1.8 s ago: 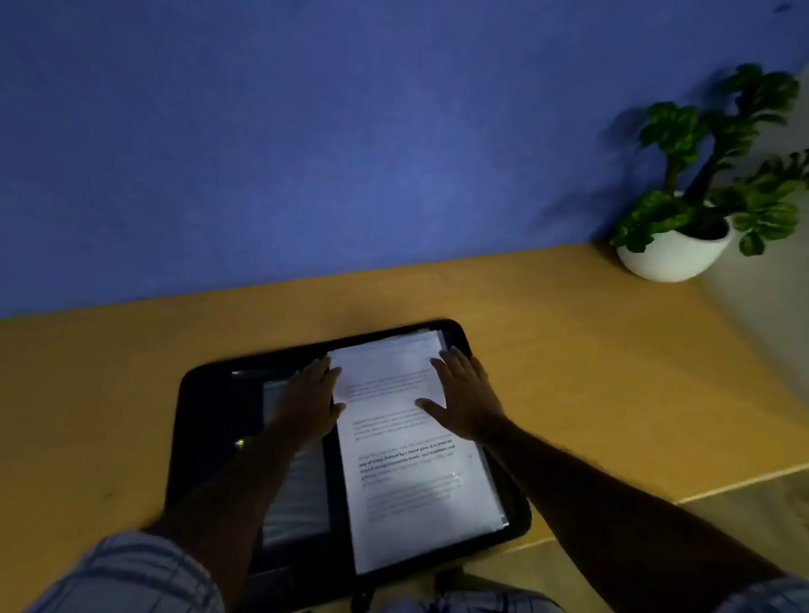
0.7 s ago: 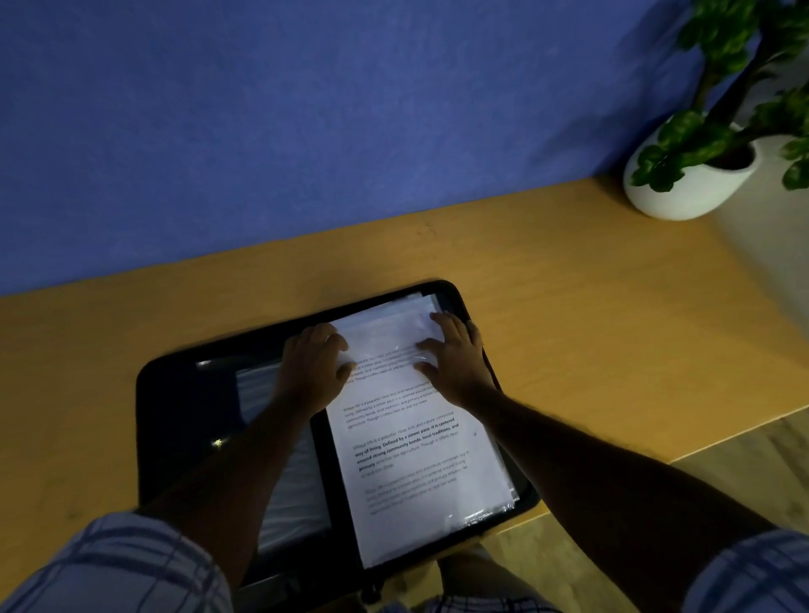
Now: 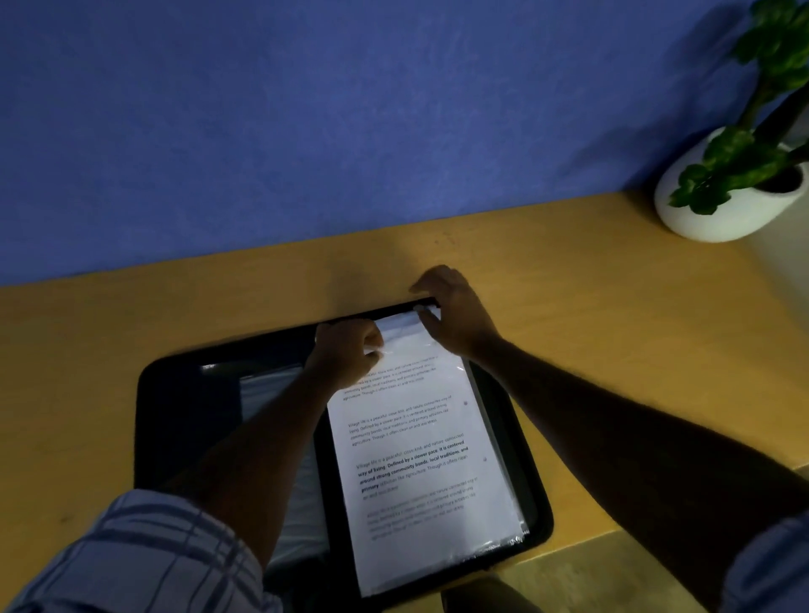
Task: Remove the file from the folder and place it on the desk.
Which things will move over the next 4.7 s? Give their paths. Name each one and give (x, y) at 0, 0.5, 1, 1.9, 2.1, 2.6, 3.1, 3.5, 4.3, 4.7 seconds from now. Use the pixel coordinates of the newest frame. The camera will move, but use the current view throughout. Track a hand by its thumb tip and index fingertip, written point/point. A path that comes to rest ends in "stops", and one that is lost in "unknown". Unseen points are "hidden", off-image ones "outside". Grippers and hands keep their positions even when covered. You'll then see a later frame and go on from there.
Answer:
printed paper sheet: (415, 447) (417, 448) (414, 438) (374, 316) (361, 282) (283, 207) (162, 319) (55, 464) (21, 475) (21, 475)
clear plastic sleeve: (416, 449) (419, 448) (417, 441) (402, 428) stops
left hand: (380, 355)/(378, 347) (379, 362)/(383, 355) (390, 347)/(375, 322) (311, 256)/(307, 256) (286, 221)/(285, 216) (215, 228)/(211, 213) (54, 329)/(67, 331) outside (6, 509)/outside (78, 476)/(67, 429)
right hand: (421, 306)/(416, 292) (401, 351)/(395, 339) (399, 335)/(395, 325) (388, 240)/(395, 227) (395, 259)/(394, 248) (325, 184)/(324, 173) (207, 291)/(204, 287) (106, 440)/(114, 424) (49, 504)/(58, 431) (275, 403)/(316, 358)

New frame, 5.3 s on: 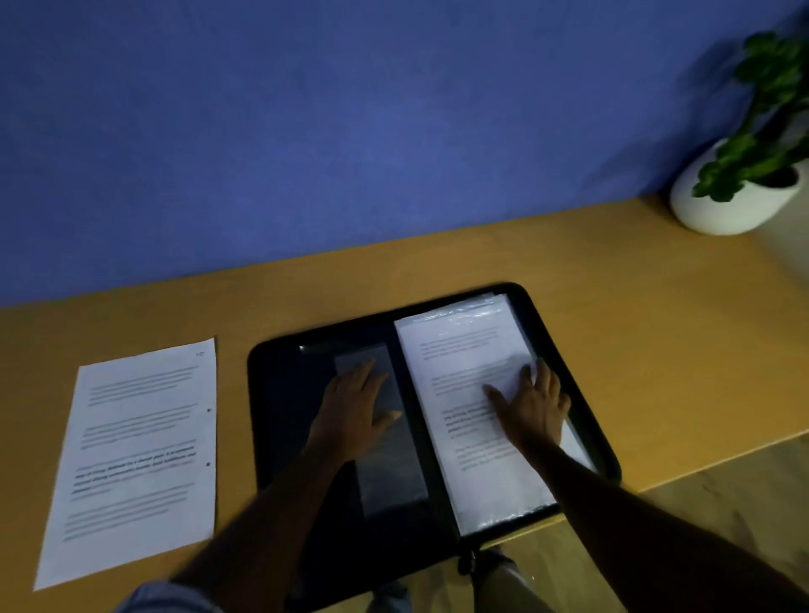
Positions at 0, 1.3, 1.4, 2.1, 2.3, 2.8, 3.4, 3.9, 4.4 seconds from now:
printed paper sheet: (480, 407) (480, 407) (480, 407) (480, 407) (480, 407) (480, 407) (492, 403) (480, 382) (461, 313)
clear plastic sleeve: (483, 407) (354, 452) stops
clear plastic sleeve: hidden (490, 404) (490, 404) (490, 404) (490, 404) (499, 387) (501, 385) (501, 386) (380, 408)
left hand: (395, 414)/(378, 383) (281, 401)/(289, 401) (274, 405)/(282, 406) (425, 380)/(417, 361) (436, 362)/(420, 341) (454, 314)/(448, 329) (457, 324)/(454, 316) (456, 303)/(452, 300) (434, 246)/(430, 245)
right hand: (488, 385)/(529, 367) (373, 446)/(381, 401) (360, 462)/(370, 404) (476, 333)/(504, 302) (482, 339)/(492, 320) (497, 328)/(506, 308) (507, 323)/(519, 299) (498, 334)/(503, 320) (481, 280)/(489, 272)

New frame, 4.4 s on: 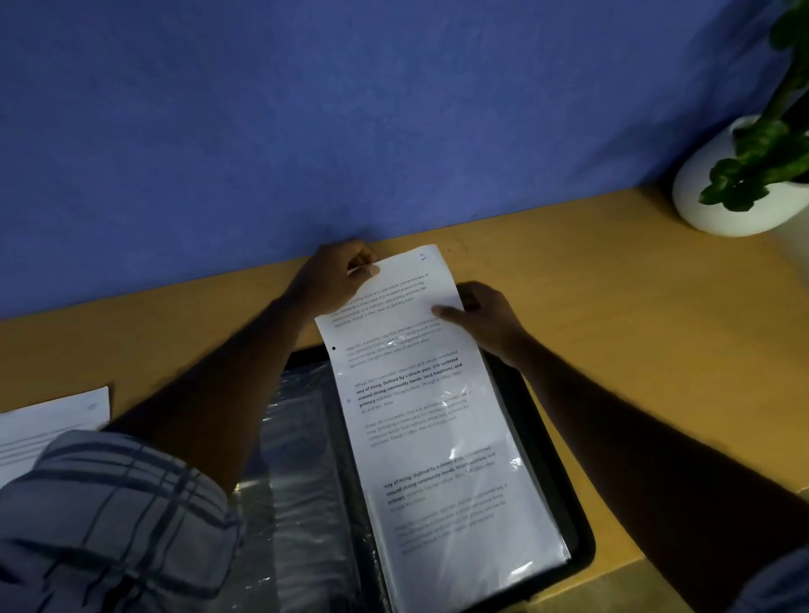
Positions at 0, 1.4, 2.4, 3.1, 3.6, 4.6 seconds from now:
printed paper sheet: (402, 360) (170, 292) (22, 543) (19, 530) stops
clear plastic sleeve: (440, 468) (440, 468) (440, 468) (440, 468) (323, 505) (236, 590)
left hand: (375, 267)/(371, 266) (78, 305)/(76, 296) outside (0, 537)/outside (250, 483)/(245, 487) (204, 499)/(206, 523)
right hand: (433, 311)/(445, 297) (252, 271)/(241, 261) (82, 525)/(85, 517) (206, 477)/(211, 473) (276, 476)/(337, 418) outside/(186, 562)

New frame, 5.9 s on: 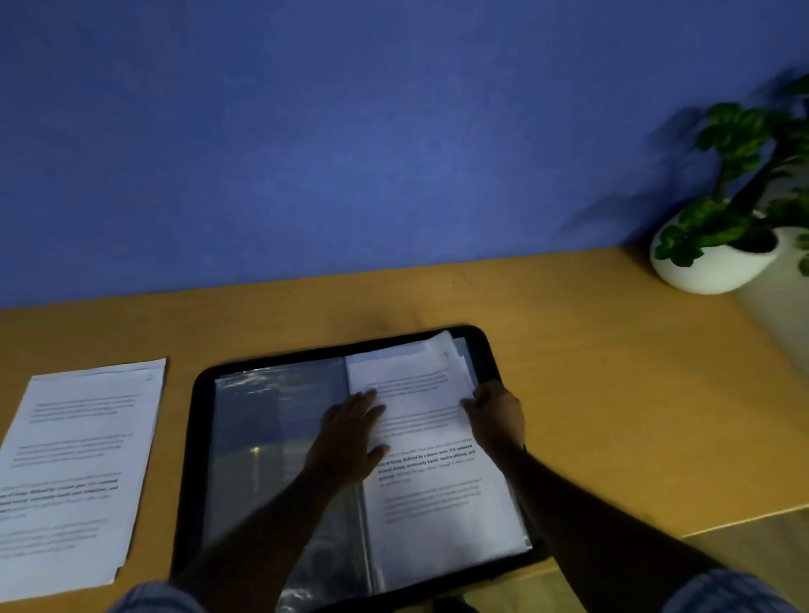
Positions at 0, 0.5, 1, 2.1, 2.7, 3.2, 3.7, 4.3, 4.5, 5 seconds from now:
printed paper sheet: (432, 463) (432, 463) (432, 463) (427, 458) (414, 401) (405, 367) (369, 304) (280, 255) (235, 269) (161, 393)
clear plastic sleeve: (432, 460) (431, 453) (430, 452) (426, 456) (435, 448) (416, 435) stops
left hand: (383, 460)/(377, 421) (389, 408)/(378, 386) (387, 357)/(388, 356) (394, 371)/(396, 361) (388, 326)/(382, 326) (363, 309)/(335, 280) (326, 311)/(318, 297) (235, 284)/(234, 274) (185, 293)/(184, 284) (92, 413)/(97, 405)
right hand: (463, 403)/(475, 398) (475, 398)/(479, 402) (479, 397)/(478, 393) (457, 382)/(461, 384) (452, 362)/(468, 354) (423, 305)/(428, 304) (404, 277)/(407, 270) (335, 246)/(333, 245) (296, 258)/(297, 257) (211, 370)/(207, 366)

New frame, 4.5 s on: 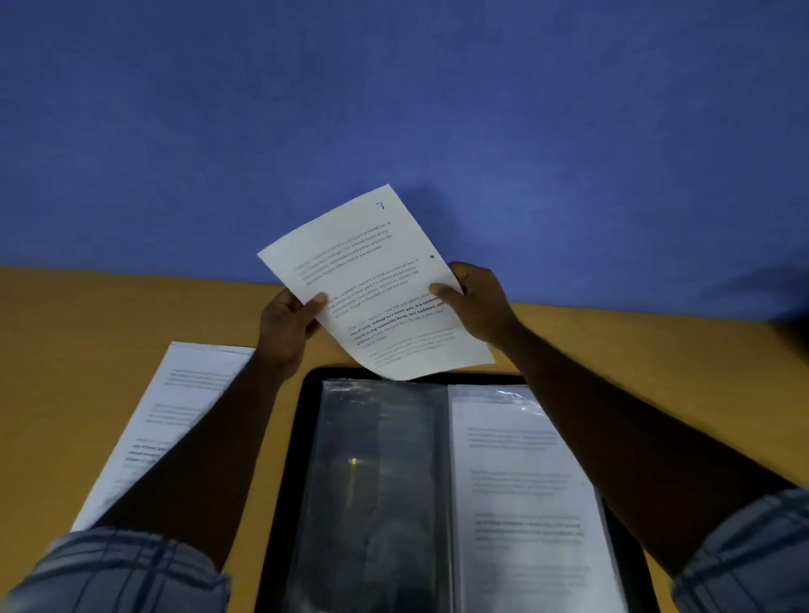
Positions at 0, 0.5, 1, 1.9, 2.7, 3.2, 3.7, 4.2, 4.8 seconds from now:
printed paper sheet: (377, 284) (296, 384) (193, 465) (211, 447) (182, 430) stops
clear plastic sleeve: (531, 506) (531, 506) (531, 506) (531, 506) (531, 506) (516, 522) (445, 523) (373, 511) (377, 508)
left hand: (323, 298)/(322, 289) (223, 392)/(227, 385) (106, 458)/(116, 446) (125, 449)/(116, 418) (347, 454)/(338, 417) (442, 447)/(433, 427) (427, 420)/(440, 441) (339, 387)/(355, 420) (342, 395)/(344, 396)
right hand: (435, 284)/(433, 282) (331, 375)/(327, 370) (229, 470)/(233, 470) (253, 443)/(268, 434) (478, 459)/(522, 436) (528, 481)/(538, 474) (431, 488)/(437, 445) (300, 503)/(288, 484) (534, 458)/(551, 446)

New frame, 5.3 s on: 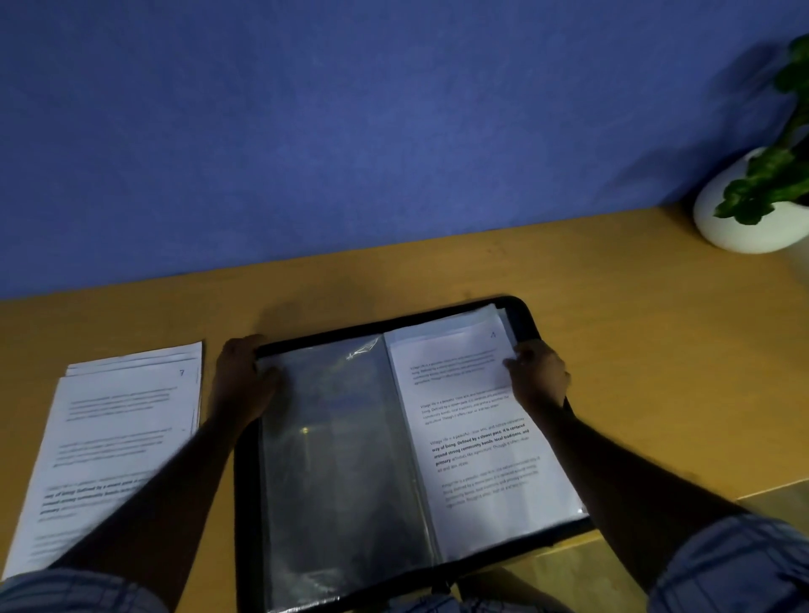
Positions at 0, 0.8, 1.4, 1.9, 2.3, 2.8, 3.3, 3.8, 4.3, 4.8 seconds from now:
printed paper sheet: (474, 432) (474, 432) (474, 432) (474, 432) (474, 432) (474, 432) (474, 432) (482, 435) (451, 347) (428, 316)
clear plastic sleeve: (474, 430) (493, 431) (498, 428) (497, 426) (494, 421) (498, 416) (495, 415) (490, 407) (470, 373) (470, 373)
left hand: (278, 375)/(265, 353) (432, 334)/(423, 307) (428, 324)/(427, 330) (421, 329)/(427, 330) (432, 337)/(426, 325) (431, 346)/(426, 325) (428, 351)/(425, 348) (429, 355)/(428, 337) (401, 282)/(368, 271) (387, 263)/(387, 265)
right hand: (507, 363)/(516, 351) (524, 348)/(523, 348) (521, 353)/(524, 351) (521, 354)/(524, 347) (506, 356)/(516, 348) (491, 363)/(492, 362) (455, 304)/(446, 303) (443, 353)/(442, 341) (426, 265)/(419, 255) (425, 206)/(432, 216)

